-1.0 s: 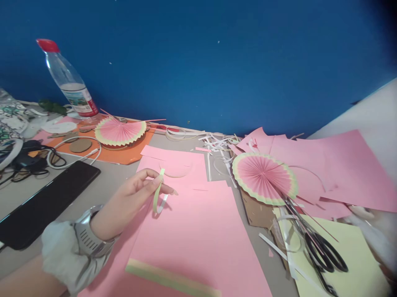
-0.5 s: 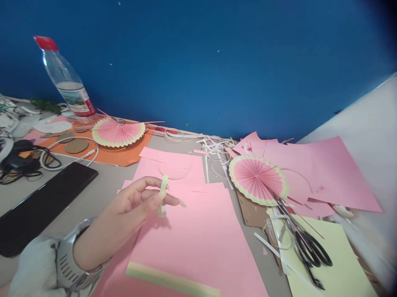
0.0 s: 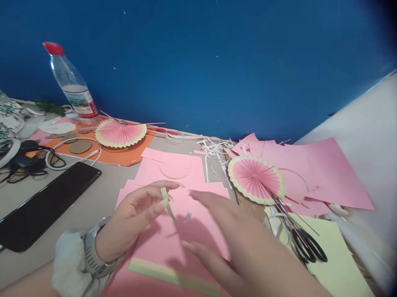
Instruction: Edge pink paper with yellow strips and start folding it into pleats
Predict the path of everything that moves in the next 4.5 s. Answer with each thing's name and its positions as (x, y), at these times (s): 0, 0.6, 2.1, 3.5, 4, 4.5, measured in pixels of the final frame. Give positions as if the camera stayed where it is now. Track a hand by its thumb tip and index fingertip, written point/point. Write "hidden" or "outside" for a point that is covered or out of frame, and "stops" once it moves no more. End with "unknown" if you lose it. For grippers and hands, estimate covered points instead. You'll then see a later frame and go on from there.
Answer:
yellow paper strip: (169, 208) (159, 178) (172, 177) (168, 181) (165, 177) (165, 176)
left hand: (166, 199)/(168, 206) (149, 172)/(144, 172) (165, 203)/(165, 209) (165, 196)/(169, 208) (164, 195)/(169, 204) (165, 194)/(172, 200)
right hand: (183, 239)/(183, 208) (180, 187)/(182, 197) (188, 188)/(184, 187) (179, 202)/(168, 190) (178, 203)/(166, 188) (177, 202)/(166, 187)

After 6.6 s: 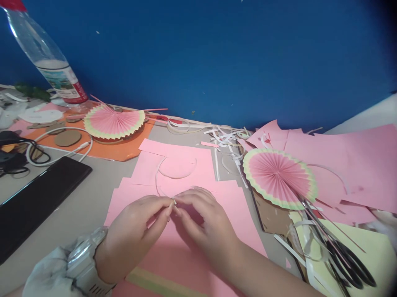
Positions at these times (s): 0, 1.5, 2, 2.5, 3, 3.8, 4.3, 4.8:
yellow paper strip: (157, 183) hidden (213, 262) (277, 220) (218, 253) (173, 234) stops
pink paper sheet with yellow edge: (180, 253) (180, 253) (180, 253) (189, 248) (215, 282) (216, 290) (218, 287) (221, 287)
right hand: (179, 209)/(173, 205) (294, 212)/(305, 131) unknown

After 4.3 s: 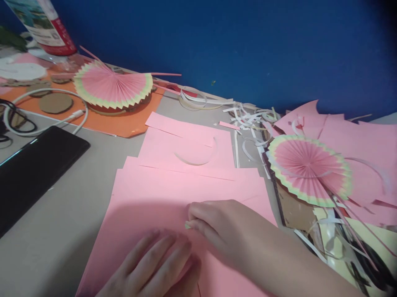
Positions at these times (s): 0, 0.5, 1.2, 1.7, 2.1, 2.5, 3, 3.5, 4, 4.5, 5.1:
yellow paper strip: (189, 224) (189, 223) (193, 223) (190, 224) hidden hidden hidden hidden (207, 222) stops
left hand: (179, 274)/(196, 262) (170, 276)/(186, 255) (184, 290)/(186, 263) (185, 277)/(184, 255) (176, 267)/(184, 236) (185, 272)/(183, 237) (175, 270)/(183, 239) (181, 269)/(184, 236) (178, 262)/(184, 231) (175, 255)/(189, 226) (181, 266)/(188, 227)
right hand: (197, 222)/(202, 237) (197, 220)/(208, 234) (198, 221)/(206, 233) (197, 225)/(204, 237) (199, 226)/(207, 240) (202, 253)/(200, 255) unknown

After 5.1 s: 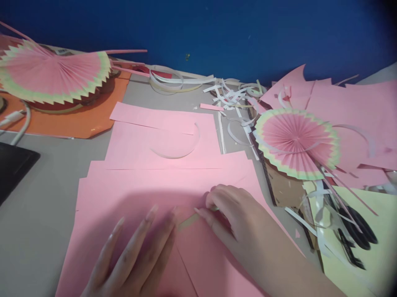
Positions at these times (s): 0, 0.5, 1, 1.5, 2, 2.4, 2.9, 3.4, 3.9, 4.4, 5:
yellow paper strip: (192, 219) (191, 219) (192, 218) (191, 219) (189, 220) (190, 221) (206, 215) (206, 224) (208, 218) (212, 214) (210, 211)
pink paper sheet with yellow edge: (226, 264) (226, 264) (226, 264) (226, 264) (226, 264) (226, 264) (228, 273) (228, 284) (224, 271) stops
left hand: (170, 270)/(174, 228) (175, 275)/(179, 230) (175, 278)/(179, 231) (176, 288)/(178, 232) (179, 289)/(183, 233) (178, 286)/(184, 232) (172, 280)/(181, 231) (185, 285)/(202, 228) (189, 283)/(200, 224) (191, 285)/(206, 235) outside/(202, 228)
right hand: (205, 208)/(212, 218) (204, 207)/(213, 220) (204, 206)/(212, 218) (203, 206)/(212, 218) (206, 206)/(210, 216) (208, 208)/(212, 212) (228, 197)/(235, 203) (224, 215)/(220, 219) (230, 204)/(225, 208) (233, 200)/(237, 211) (226, 196)/(229, 203)

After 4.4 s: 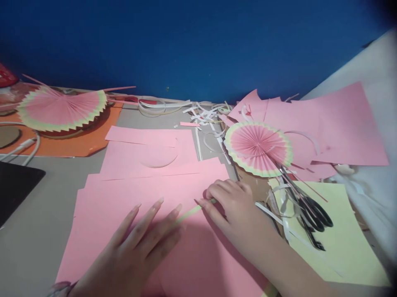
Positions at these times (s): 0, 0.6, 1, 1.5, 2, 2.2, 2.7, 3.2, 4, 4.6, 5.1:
yellow paper strip: (191, 211) (190, 209) (190, 210) (190, 215) (190, 210) (188, 210) (185, 212) (176, 227) (170, 236) (184, 213) (181, 213)
left hand: (174, 277)/(185, 229) (176, 288)/(181, 222) (177, 287)/(180, 221) (177, 283)/(182, 222) (174, 280)/(183, 226) (177, 282)/(183, 220) (176, 283)/(178, 217) (160, 243)/(174, 212) (157, 230)/(173, 228) (169, 264)/(184, 221) (170, 272)/(178, 219)
right hand: (206, 198)/(210, 206) (202, 195)/(206, 201) (202, 195)/(207, 201) (203, 205)/(205, 214) (197, 201)/(200, 208) (198, 200)/(200, 208) (197, 200)/(200, 207) (197, 204)/(202, 212) (192, 211)/(198, 222) (194, 206)/(195, 212) (191, 203)/(191, 209)

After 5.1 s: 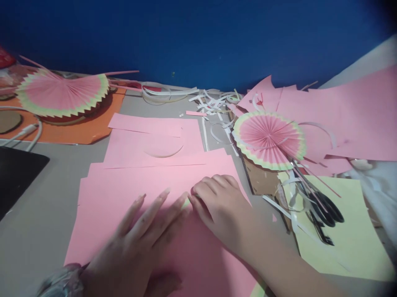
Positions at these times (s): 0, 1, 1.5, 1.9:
yellow paper strip: (186, 204) (188, 201) (192, 197) (192, 198)
right hand: (196, 194)/(197, 200) (202, 190)/(204, 185) (212, 182)/(204, 181) (205, 185)/(208, 191)

